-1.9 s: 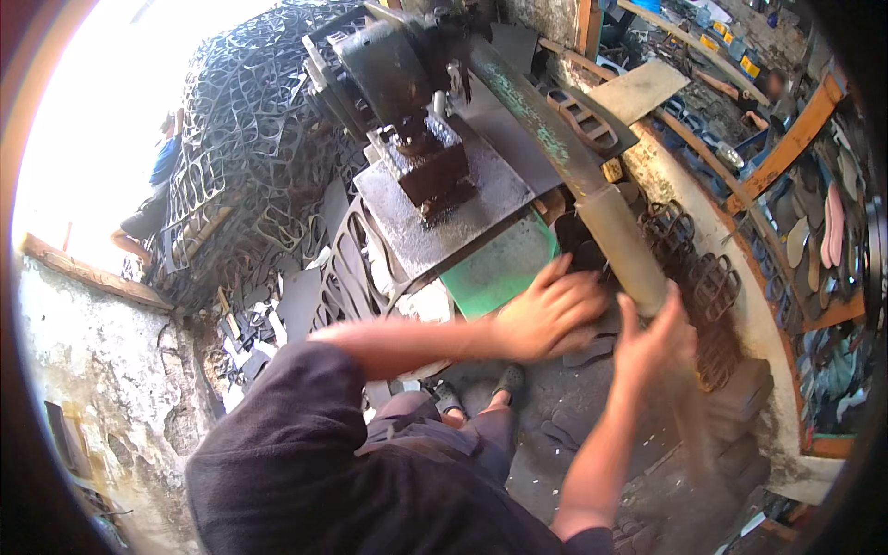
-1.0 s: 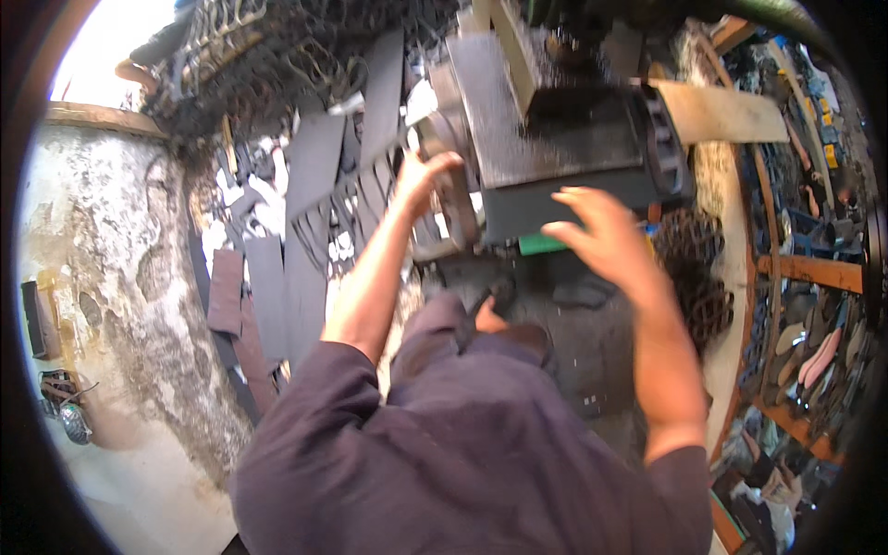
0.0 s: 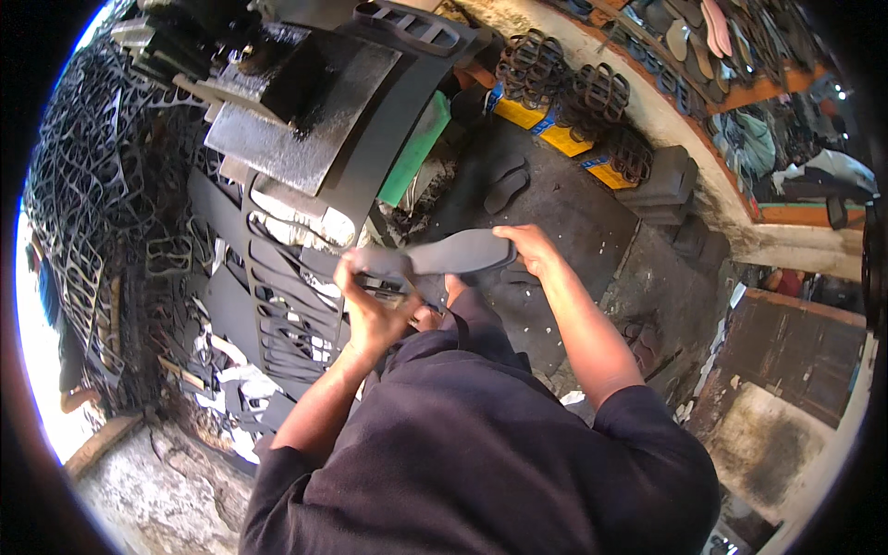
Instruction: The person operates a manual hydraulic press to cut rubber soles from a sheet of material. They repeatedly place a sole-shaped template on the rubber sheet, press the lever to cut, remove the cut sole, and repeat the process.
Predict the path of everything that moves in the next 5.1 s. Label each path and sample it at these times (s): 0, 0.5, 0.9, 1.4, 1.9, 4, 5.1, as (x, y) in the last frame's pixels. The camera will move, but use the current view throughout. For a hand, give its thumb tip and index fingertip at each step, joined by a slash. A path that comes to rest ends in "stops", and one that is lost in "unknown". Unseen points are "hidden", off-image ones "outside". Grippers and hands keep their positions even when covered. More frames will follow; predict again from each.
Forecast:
long metal press lever: hidden hidden hidden hidden hidden (467, 18) outside
dark rubber sheet: (347, 201) (347, 201) (362, 176) (339, 227) (313, 233) (281, 196) (337, 227)
sole-shaped metal cutting die: (377, 273) (376, 146) outside outside stops
sole-shaped metal cutting die: (409, 25) (409, 25) (409, 25) (381, 53) (310, 219) hidden (312, 246)
left hand: (412, 293)/(351, 257) (397, 160)/(331, 162) (329, 213)/(309, 214) (324, 246)/(319, 246) (325, 242)/(327, 236) (560, 55)/(550, 42) (307, 217)/(289, 246)
right hand: (494, 227)/(491, 233) (416, 212)/(436, 156) outside (426, 119)/(427, 74) (350, 263)/(340, 219) (536, 84)/(576, 70) outside

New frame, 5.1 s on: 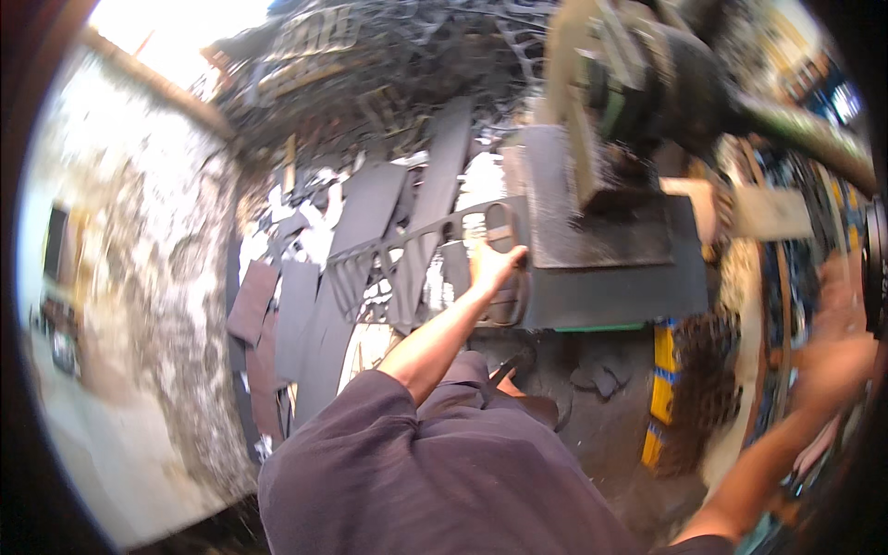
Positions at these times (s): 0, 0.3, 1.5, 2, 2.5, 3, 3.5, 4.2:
dark rubber sheet: (534, 291) (567, 293) (587, 293) (562, 286) (516, 294) (515, 273) (514, 276) (541, 289)
sole-shaped metal cutting die: (721, 215) (721, 215) (721, 215) (721, 215) (739, 223) (542, 268) (525, 266) (556, 276)
sole-shaped metal cutting die: (502, 264) (481, 250) (548, 341) (719, 283) (708, 228) stops
left hand: (524, 247)/(491, 237) (504, 254)/(475, 221) (531, 356)/(567, 317) (531, 308)/(529, 274) (493, 246)/(480, 233) (495, 254)/(499, 249) (513, 254)/(511, 238) (542, 248)/(540, 233)
right hand: (761, 293)/(795, 258) (580, 327)/(608, 287) (517, 442)/(513, 442) (679, 306)/(712, 302) (723, 249)/(733, 244) (524, 329)/(543, 323) (513, 333)/(555, 307) (566, 336)/(596, 312)

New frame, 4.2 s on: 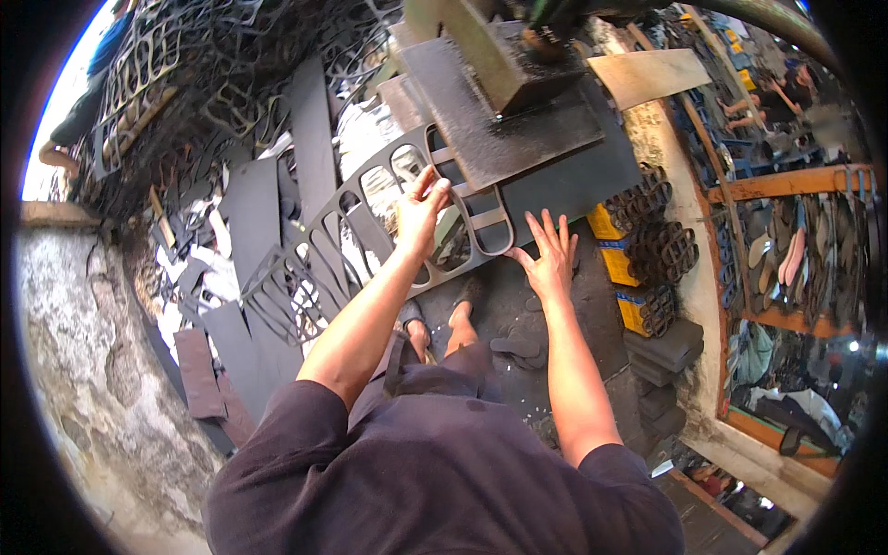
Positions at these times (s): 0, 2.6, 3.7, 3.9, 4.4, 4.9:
dark rubber sheet: (465, 222) (455, 231) (478, 220) (467, 231) (421, 216) (422, 210)
sole-shaped metal cutting die: (475, 201) (406, 233) (631, 88) (621, 84) stops
sole-shaped metal cutting die: (598, 92) (598, 92) (598, 92) (591, 82) (456, 202) (438, 198)
left hand: (447, 181)/(432, 168) (423, 215)/(400, 211) (436, 200)/(425, 192) (427, 198)/(421, 193) (421, 221)/(422, 216) (429, 219)/(428, 210)
right hand: (512, 253)/(529, 215) (601, 179)/(612, 131) (620, 112)/(641, 109) (573, 118)/(588, 112) (466, 278)/(482, 246) (443, 257)/(463, 228)

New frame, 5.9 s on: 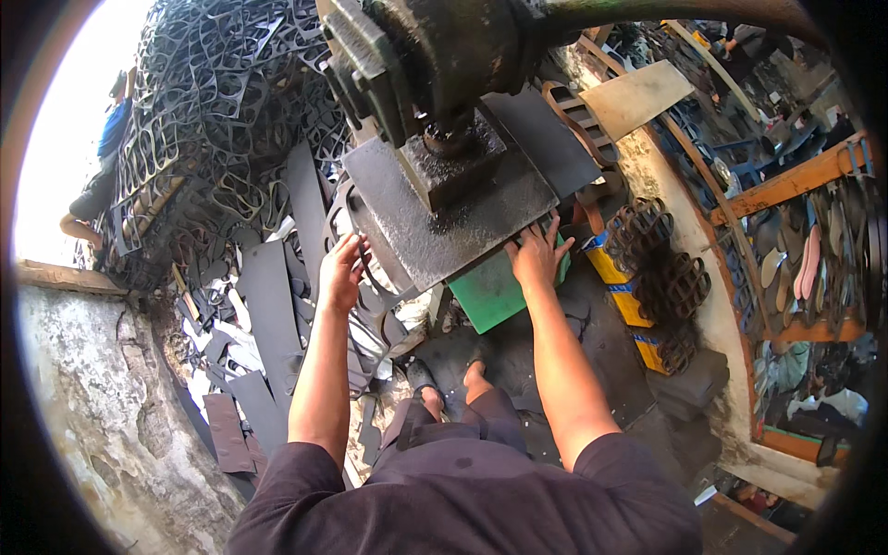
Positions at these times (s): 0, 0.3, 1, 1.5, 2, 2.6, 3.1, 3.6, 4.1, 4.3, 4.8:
long metal press lever: (694, 8) (694, 8) (566, 201) (592, 152) outside stops
dark rubber sheet: (395, 284) (413, 294) (413, 294) (386, 275) (459, 310) (459, 310) (461, 295) (410, 298) (380, 293) (392, 298) (419, 300)
sole-shaped metal cutting die: (577, 122) (577, 122) (577, 122) (577, 122) (577, 122) (577, 122) (577, 122) (588, 153) (392, 274) (406, 276) (434, 280)
sole-shaped metal cutting die: hidden hidden hidden hidden (404, 308) (359, 297) (562, 133) (548, 147) stops
left hand: (353, 242)/(356, 233) (414, 88)/(404, 46) (607, 276)/(616, 258) (427, 280)/(426, 262) (407, 289)/(383, 294) (405, 288)/(343, 275) (417, 279)/(394, 268) (385, 292)/(385, 285) (386, 284)/(390, 276) (392, 269)/(390, 259) (410, 257)/(397, 239)
right hand: (502, 244)/(517, 221) (574, 216)/(593, 199) (603, 286)/(635, 284) unknown

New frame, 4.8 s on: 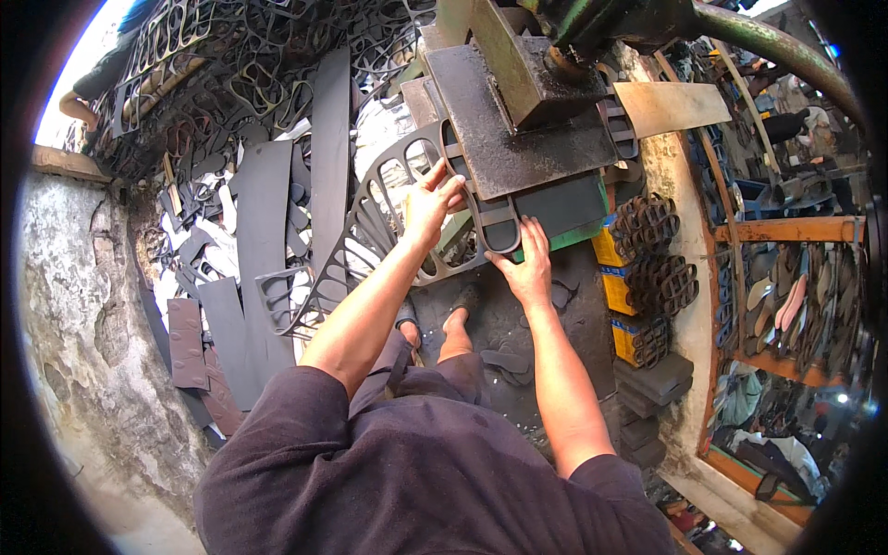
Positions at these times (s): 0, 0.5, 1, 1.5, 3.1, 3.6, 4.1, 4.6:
long metal press lever: (784, 49) (784, 49) (784, 49) (800, 79) (798, 57) stops
dark rubber sheet: (465, 222) (468, 225) (459, 201) (595, 230) stops
sole-shaped metal cutting die: (486, 205) (501, 216) (517, 200) hidden (430, 228) (454, 233) (514, 316) (494, 260)
cut black rubber sole: hidden hidden hidden hidden (431, 235) (455, 229) (531, 292) (595, 298)
left hand: (461, 178)/(445, 160) (423, 189)/(404, 180) (405, 151)/(407, 143) (743, 14)/outside (457, 208)/(429, 197) (458, 287)/(419, 201) (514, 339)/(533, 280) (507, 297)/(495, 226)
right hand: (491, 255)/(521, 221) (517, 251)/(536, 218) (535, 199)/(557, 181) (716, 145)/(723, 145) unknown

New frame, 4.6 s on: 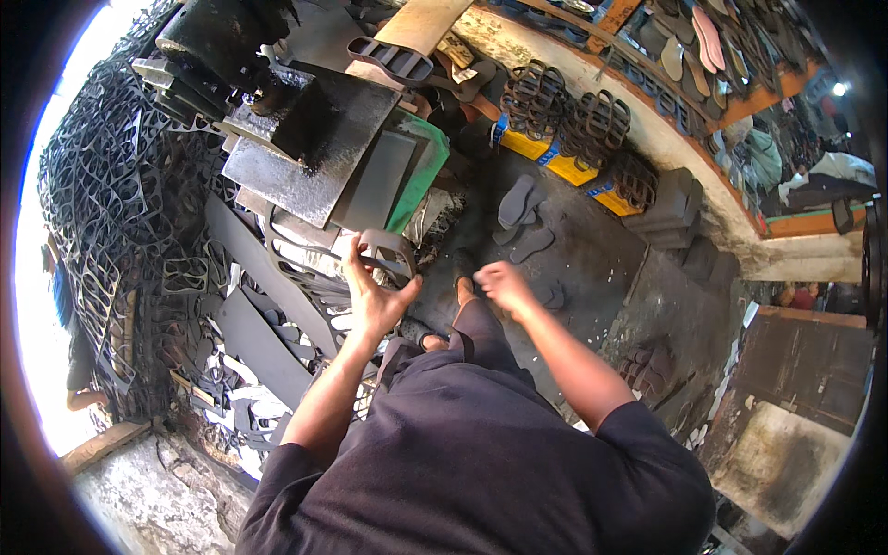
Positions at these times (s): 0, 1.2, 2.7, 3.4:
dark rubber sheet: (354, 205) (351, 259) (339, 253) (353, 242)
sole-shaped metal cutting die: (384, 255) (341, 54) stops
sole-shaped metal cutting die: (390, 60) (357, 188) (363, 220) (372, 210)
left hand: (413, 274)/(353, 235) (347, 274)/(346, 266) (335, 221)/(314, 213) (312, 265)/(310, 266)
right hand: (478, 275)/(484, 268) (402, 251)/(395, 193) (400, 254)/(400, 203) (408, 226)/(407, 187)

